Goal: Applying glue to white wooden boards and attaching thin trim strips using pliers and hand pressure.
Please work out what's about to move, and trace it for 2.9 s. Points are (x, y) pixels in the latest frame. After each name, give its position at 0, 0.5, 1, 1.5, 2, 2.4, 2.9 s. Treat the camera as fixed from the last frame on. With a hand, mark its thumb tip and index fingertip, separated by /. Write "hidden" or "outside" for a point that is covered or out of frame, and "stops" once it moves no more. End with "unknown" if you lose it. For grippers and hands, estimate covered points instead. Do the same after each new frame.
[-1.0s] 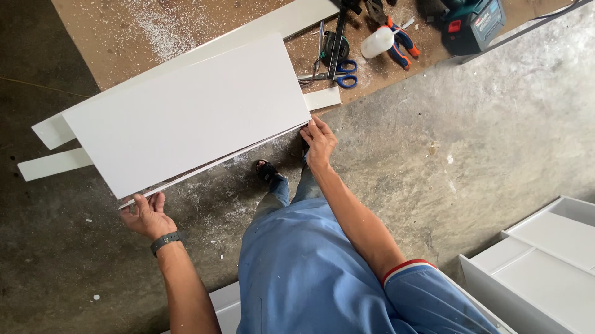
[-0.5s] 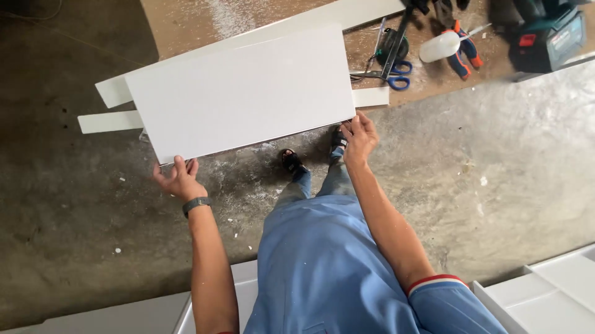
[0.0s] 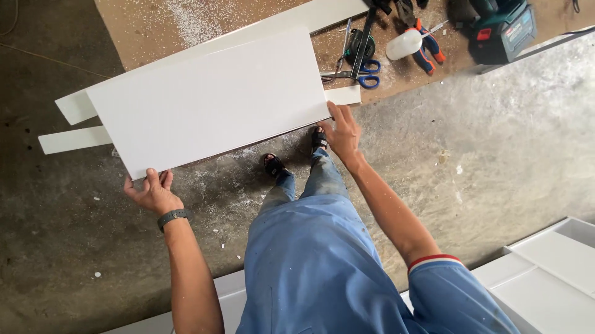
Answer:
left hand: (151, 167)/(131, 174) (150, 170)/(134, 173) (143, 178)/(129, 177) (144, 180)/(131, 178) (144, 180)/(132, 178) (142, 183)/(137, 176) (148, 181)/(142, 175)
right hand: (320, 120)/(330, 101) (295, 132)/(301, 105) (249, 151)/(246, 126) (254, 158)/(249, 150) (243, 166)/(230, 157) (221, 176)/(205, 165) (214, 178)/(199, 166)

